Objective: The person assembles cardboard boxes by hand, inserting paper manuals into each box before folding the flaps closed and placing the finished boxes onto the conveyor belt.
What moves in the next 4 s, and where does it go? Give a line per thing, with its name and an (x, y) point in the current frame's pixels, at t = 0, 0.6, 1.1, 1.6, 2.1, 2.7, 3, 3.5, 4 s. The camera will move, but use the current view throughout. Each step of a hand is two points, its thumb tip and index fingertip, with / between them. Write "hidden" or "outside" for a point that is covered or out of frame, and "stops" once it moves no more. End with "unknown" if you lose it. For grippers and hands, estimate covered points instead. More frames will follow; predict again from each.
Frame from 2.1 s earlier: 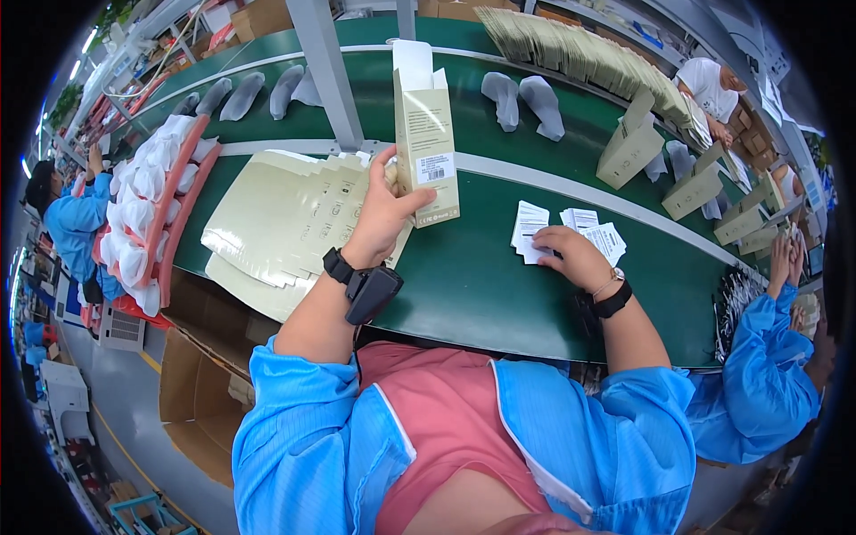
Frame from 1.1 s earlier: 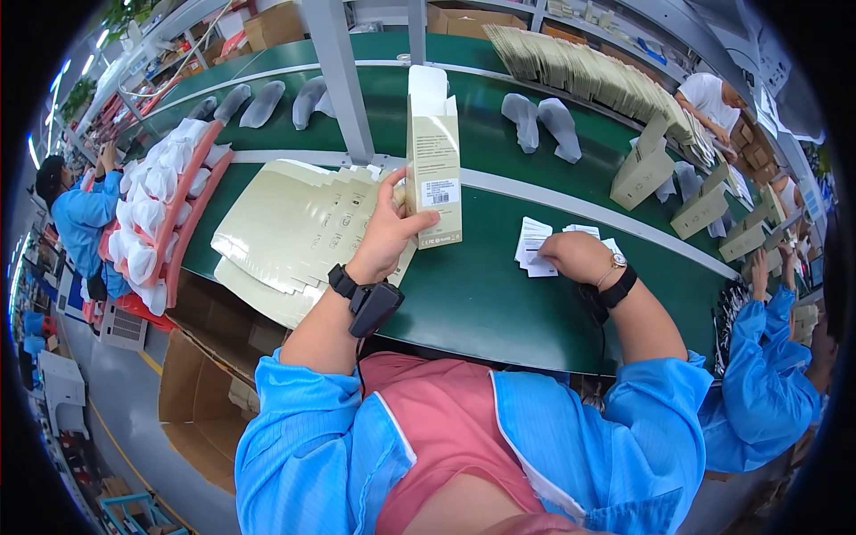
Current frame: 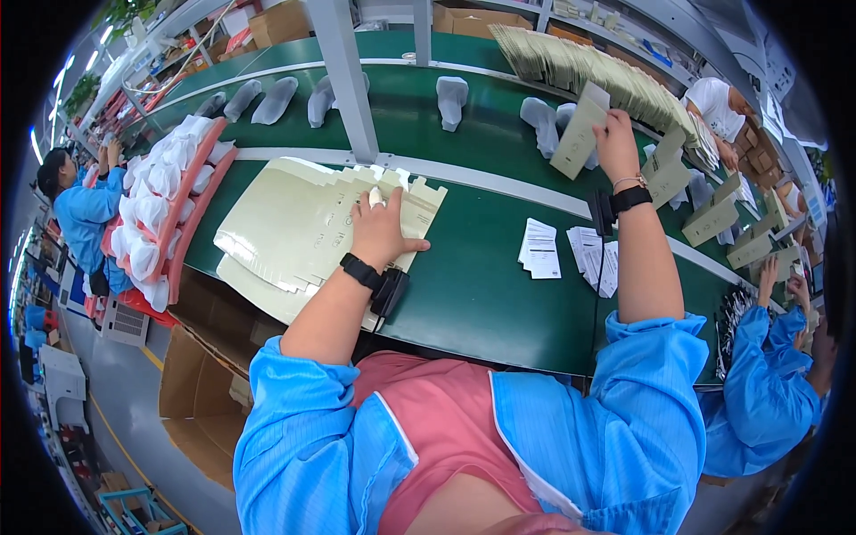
beige cardboard box: (579, 134) (619, 156) stops
beige cardboard box: (405, 227) (449, 161) (490, 146) (492, 178) (491, 183) (485, 185) (491, 181) (435, 163) (502, 204)
white paper manual: hidden hidden hidden hidden hidden hidden hidden (538, 246) (578, 175)
left hand: (417, 243)/(396, 185) (460, 153)/(396, 101) (483, 183)/(459, 117) (491, 205)/(473, 136) (493, 226)/(511, 213) (469, 167)/(496, 164) (479, 173)/(498, 174) (438, 191)/(416, 169) (484, 250)/(477, 199)
right hand: (596, 127)/(600, 118) (476, 195)/(478, 160) (519, 188)/(526, 127) (510, 210)/(521, 142) (514, 217)/(527, 164) (496, 229)/(499, 206) (507, 231)/(503, 210) (546, 270)/(537, 249) (606, 179)/(605, 168)

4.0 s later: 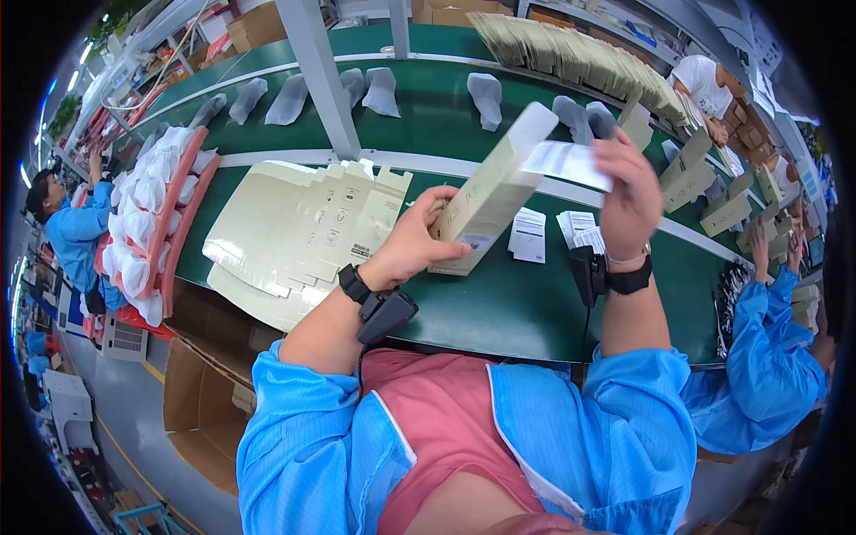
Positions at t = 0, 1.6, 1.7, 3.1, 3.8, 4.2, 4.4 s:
beige cardboard box: (488, 198) (622, 144) stops
beige cardboard box: hidden (480, 161) (481, 164) (465, 175) (438, 165) (484, 199) (495, 205)
white paper manual: hidden hidden hidden hidden (532, 237) (585, 179) (557, 161)
left hand: (471, 247)/(462, 193) (461, 193)/(435, 119) (464, 202)/(442, 121) (481, 213)/(477, 189) (441, 199)/(395, 151) (471, 244)/(445, 170) (476, 254)/(456, 175)
right hand: (599, 167)/(597, 155) (477, 202)/(496, 129) (487, 200)/(501, 124) (487, 211)/(503, 177) (537, 262)/(528, 227) (604, 178)/(599, 171) (578, 158)/(573, 148)

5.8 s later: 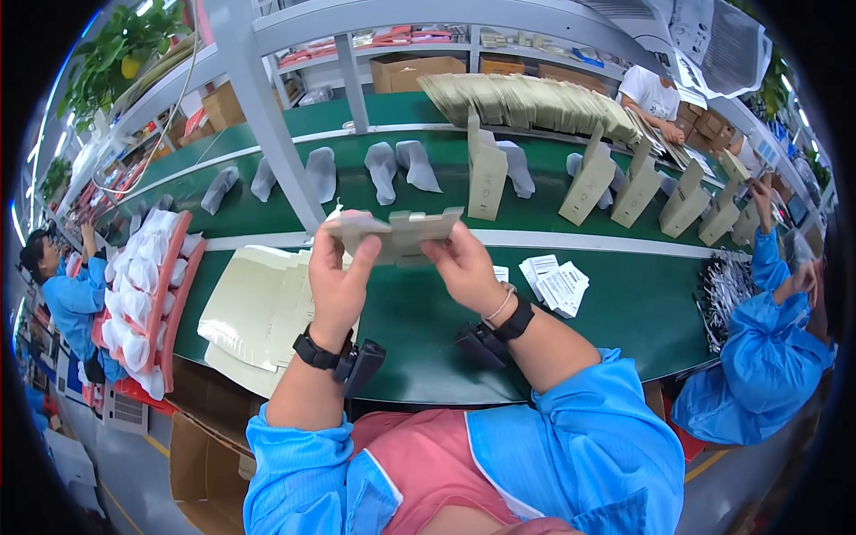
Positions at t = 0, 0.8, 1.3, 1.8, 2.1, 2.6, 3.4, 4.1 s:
beige cardboard box: (397, 235) (439, 230) (410, 238) (397, 245) (404, 256) (371, 251) (399, 258) (492, 196)
left hand: (375, 243)/(357, 216) (438, 257)/(398, 211) (412, 268)/(400, 239) (411, 274)/(402, 246) (383, 260)/(374, 232) (380, 282)/(349, 240) (405, 309)/(379, 251) (341, 313)/(313, 261)
right hand: (416, 256)/(413, 222) (445, 252)/(433, 204) (428, 257)/(417, 220) (415, 271)/(416, 234) (426, 301)/(413, 267) (484, 309)/(473, 291) (420, 240)/(418, 225) (473, 186)/(475, 163)

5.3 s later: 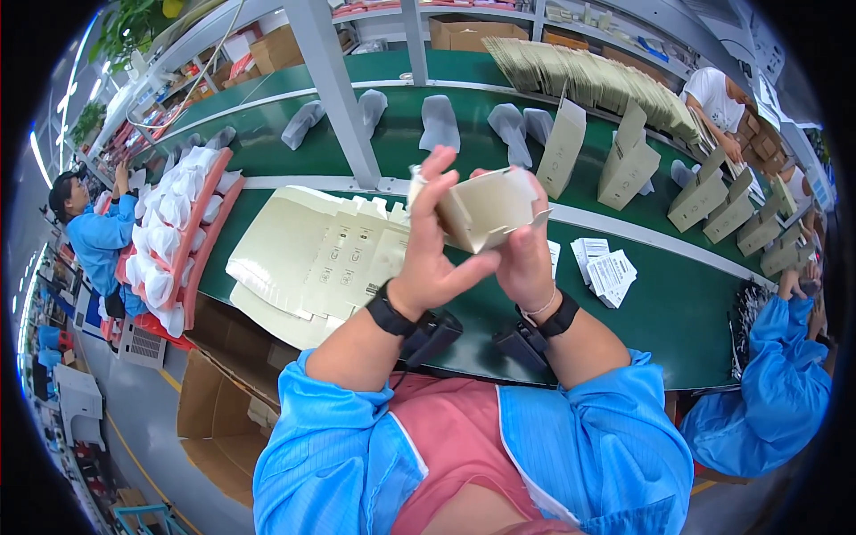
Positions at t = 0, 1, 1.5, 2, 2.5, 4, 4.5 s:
beige cardboard box: (488, 210) (474, 213) (476, 221) (447, 209) (432, 204) (548, 148) (546, 146)
beige cardboard box: hidden hidden hidden hidden hidden (385, 270) (415, 221)
white paper manual: (552, 258) (552, 258) (552, 258) (533, 263) (534, 256) hidden hidden
left hand: (484, 251)/(452, 171) (481, 243)/(492, 224) (452, 212)/(450, 189) (424, 203)/(436, 199) (417, 209)/(428, 199) (394, 272)/(373, 205) (402, 188)/(398, 172)
right hand: (512, 235)/(506, 165) (498, 233)/(505, 186) (488, 272)/(491, 233) (531, 294)/(523, 263) (542, 265)/(536, 254) (556, 150)/(561, 132) (464, 214)/(458, 190)

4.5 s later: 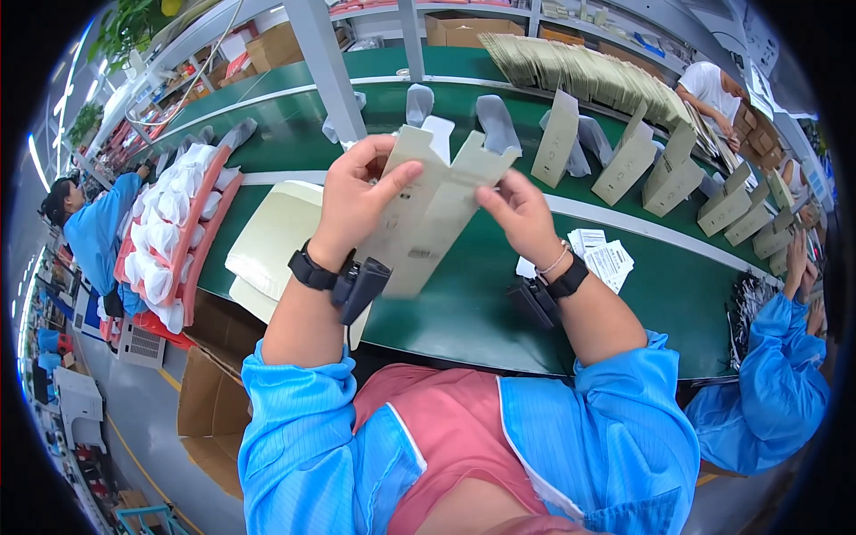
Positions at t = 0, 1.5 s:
beige cardboard box: (428, 207) (403, 178)
left hand: (416, 173)/(411, 158) (410, 203)/(415, 167)
right hand: (476, 200)/(469, 178) (427, 197)/(432, 156)

